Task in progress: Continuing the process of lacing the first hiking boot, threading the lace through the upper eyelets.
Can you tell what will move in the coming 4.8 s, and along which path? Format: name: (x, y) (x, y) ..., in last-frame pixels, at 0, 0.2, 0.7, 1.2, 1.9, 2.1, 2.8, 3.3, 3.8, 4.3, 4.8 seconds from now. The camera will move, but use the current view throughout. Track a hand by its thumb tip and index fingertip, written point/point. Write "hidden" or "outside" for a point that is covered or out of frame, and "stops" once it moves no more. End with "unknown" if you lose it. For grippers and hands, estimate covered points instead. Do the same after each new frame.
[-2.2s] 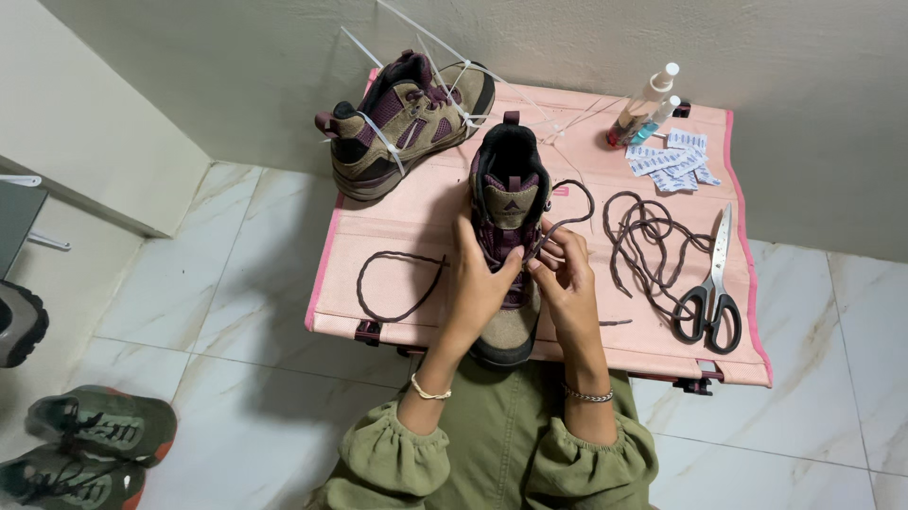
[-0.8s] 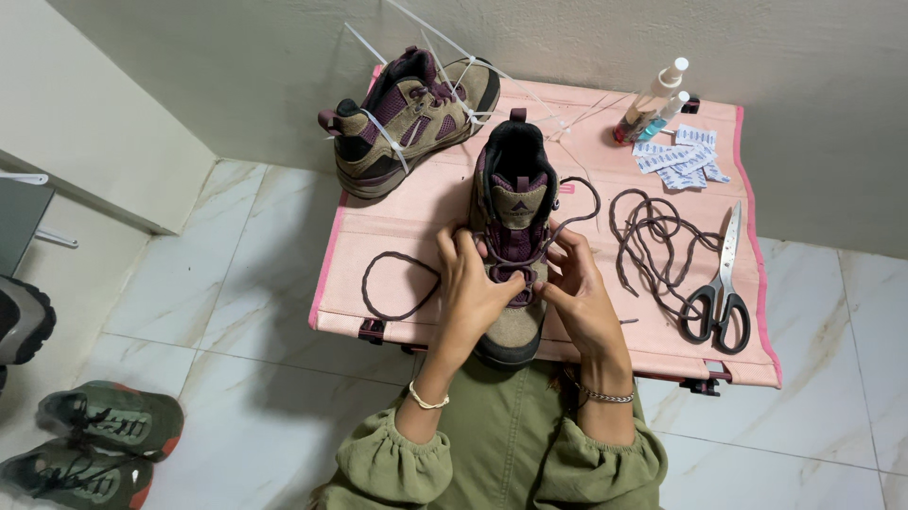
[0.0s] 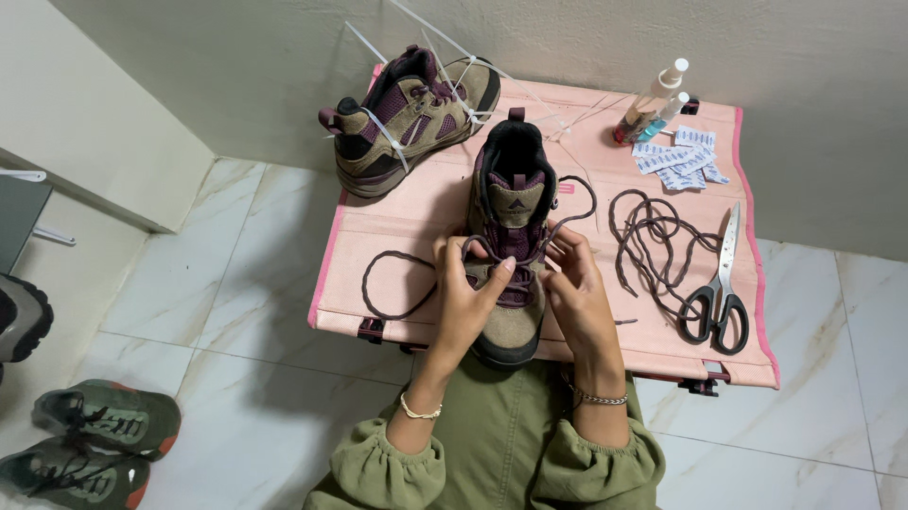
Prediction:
dark purple shoelace: (514, 262) (510, 261) (512, 261) (509, 262) (505, 260) (494, 274) (506, 266) (501, 270) (508, 267) (496, 262) (487, 282)
left hand: (512, 263)/(479, 260) (475, 237)/(481, 251) (450, 235)/(465, 250) (441, 235)/(457, 244) (428, 238)/(454, 235) (336, 242)/(357, 235) (370, 247)/(391, 229) (540, 314)/(538, 320) (463, 266)/(466, 283) (412, 253)/(444, 255) (415, 288)/(451, 237)
right hand: (533, 272)/(545, 223) (547, 235)/(545, 241) (565, 234)/(563, 242) (566, 234)/(562, 242) (478, 300)/(478, 294) (554, 272)/(531, 271) (629, 262)/(621, 242) (538, 274)/(514, 251) (600, 250)/(635, 224) (535, 257)/(510, 250) (507, 284)/(513, 311)

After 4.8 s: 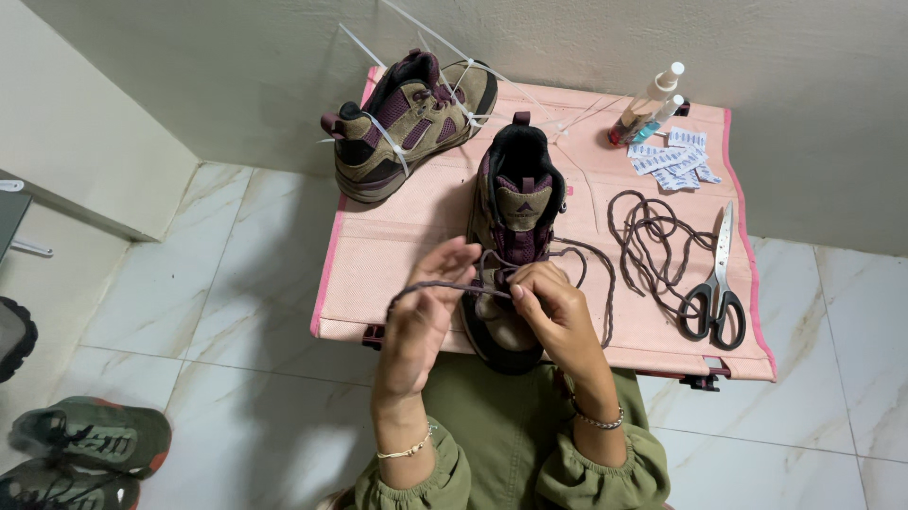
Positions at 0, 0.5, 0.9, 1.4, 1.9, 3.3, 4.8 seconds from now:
dark purple shoelace: (497, 283) (508, 273) (506, 265) (514, 263) (508, 261) (519, 263) (524, 260)
left hand: (429, 292)/(459, 240) (402, 258)/(424, 246) (445, 258)/(451, 248) (478, 255)/(478, 251) (488, 248)/(486, 243) (487, 249)/(494, 245) (511, 262)/(511, 255)
right hand: (515, 285)/(521, 311) (572, 258)/(558, 266) (519, 261)/(531, 251) (551, 252)/(550, 245) (526, 254)/(528, 231) (552, 256)/(548, 244) (527, 259)/(539, 251)

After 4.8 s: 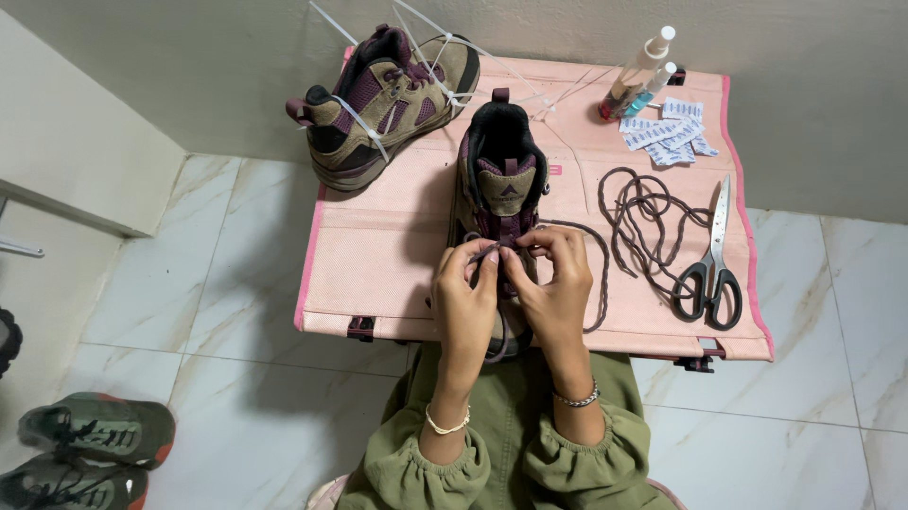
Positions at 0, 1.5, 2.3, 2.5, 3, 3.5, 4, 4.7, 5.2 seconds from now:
left hand: (493, 253)/(494, 246) (472, 233)/(472, 230) (495, 227)/(479, 207) (484, 234)/(481, 224) (482, 236)/(485, 228) (460, 237)/(454, 217) (435, 238)/(463, 224) (451, 245)/(475, 229) (477, 241)/(478, 226)
right hand: (508, 249)/(521, 241) (518, 240)/(515, 227) (509, 226)/(515, 223) (572, 228)/(566, 230) (508, 233)/(525, 215) (566, 228)/(562, 232) (510, 232)/(535, 215) (554, 225)/(557, 208) (601, 228)/(598, 235)

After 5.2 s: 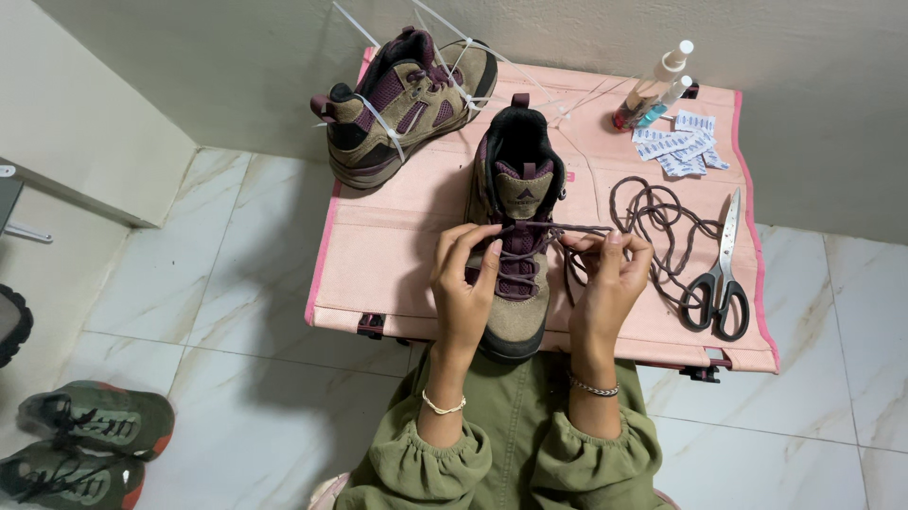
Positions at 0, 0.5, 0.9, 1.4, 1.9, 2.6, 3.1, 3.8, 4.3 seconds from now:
left hand: (495, 241)/(497, 226) (520, 243)/(473, 216) (518, 238)/(478, 205) (523, 247)/(505, 225) (519, 245)/(507, 228) (518, 253)/(506, 229) (523, 250)/(508, 226) (499, 246)/(508, 235) (520, 284)/(539, 250)
right hand: (616, 233)/(613, 239) (539, 232)/(549, 234) (563, 238)/(563, 257) (564, 222)/(563, 228) (562, 228)/(562, 238) (542, 234)/(550, 221) (548, 233)/(554, 232) (555, 248)/(558, 233) (518, 281)/(508, 274)

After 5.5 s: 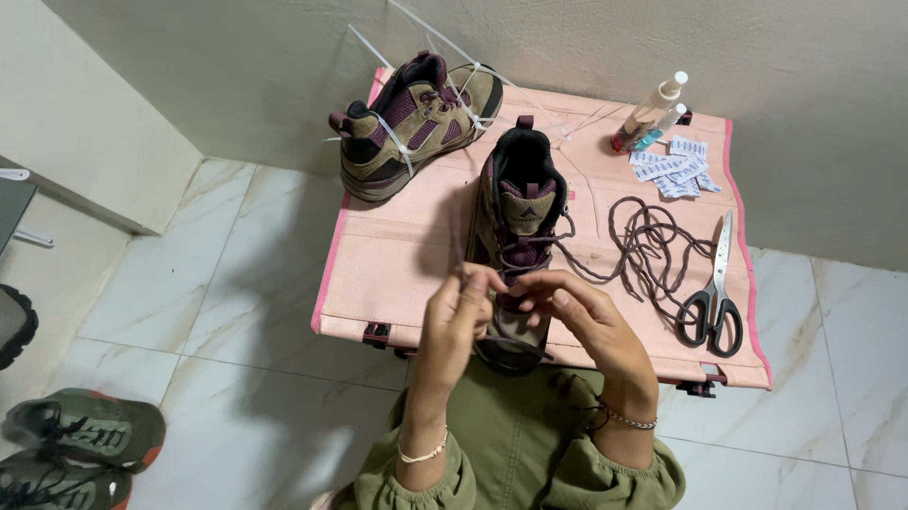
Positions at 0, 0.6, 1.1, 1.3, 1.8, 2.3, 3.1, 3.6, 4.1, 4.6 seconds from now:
dark purple shoelace: (521, 265) (503, 254) (508, 253) (509, 251) (532, 245) (536, 253) (529, 249) (531, 244) stops
left hand: (476, 275)/(501, 287) (482, 255)/(507, 260) (498, 262)/(501, 255) (487, 253)/(492, 255) (525, 265)/(515, 250) (502, 251)/(508, 243) (508, 241)/(513, 238) (508, 231)/(512, 229) (512, 235)/(515, 234) (511, 234)/(511, 226)
right hand: (553, 291)/(518, 280) (520, 229)/(509, 229) (509, 268)/(511, 266) (508, 265)/(507, 258) (547, 252)/(552, 238) (590, 241)/(574, 224) (541, 246)/(543, 241) (543, 239)/(541, 234) (541, 236)/(541, 232) (542, 244)/(546, 233)

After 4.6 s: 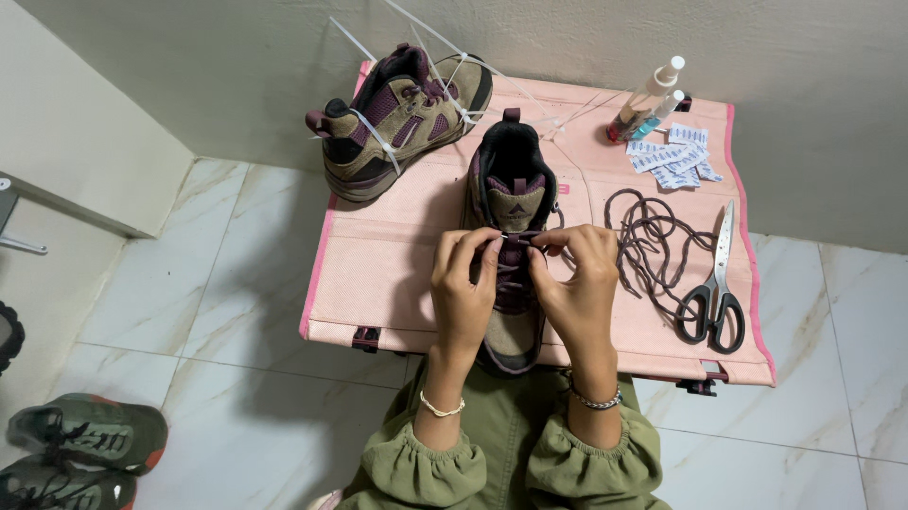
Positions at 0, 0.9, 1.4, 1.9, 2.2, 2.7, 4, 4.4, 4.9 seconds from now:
dark purple shoelace: (516, 248) (516, 256) (508, 252) (514, 253) (510, 248) (516, 252) (515, 251) (521, 255) (538, 264)
left hand: (497, 241)/(496, 233) (490, 252)/(470, 234) (362, 248)/(373, 241) (484, 251)/(481, 253) (411, 246)/(419, 244) (499, 253)/(486, 233) (479, 244)/(469, 234) (505, 248)/(493, 242) (549, 275)/(549, 266)
right hand: (530, 250)/(534, 240) (557, 238)/(551, 224) (560, 237)/(557, 228) (552, 241)/(554, 237) (563, 235)/(564, 236) (548, 238)/(551, 234) (554, 237)/(550, 242) (557, 239)/(562, 263) (556, 262)/(569, 285)

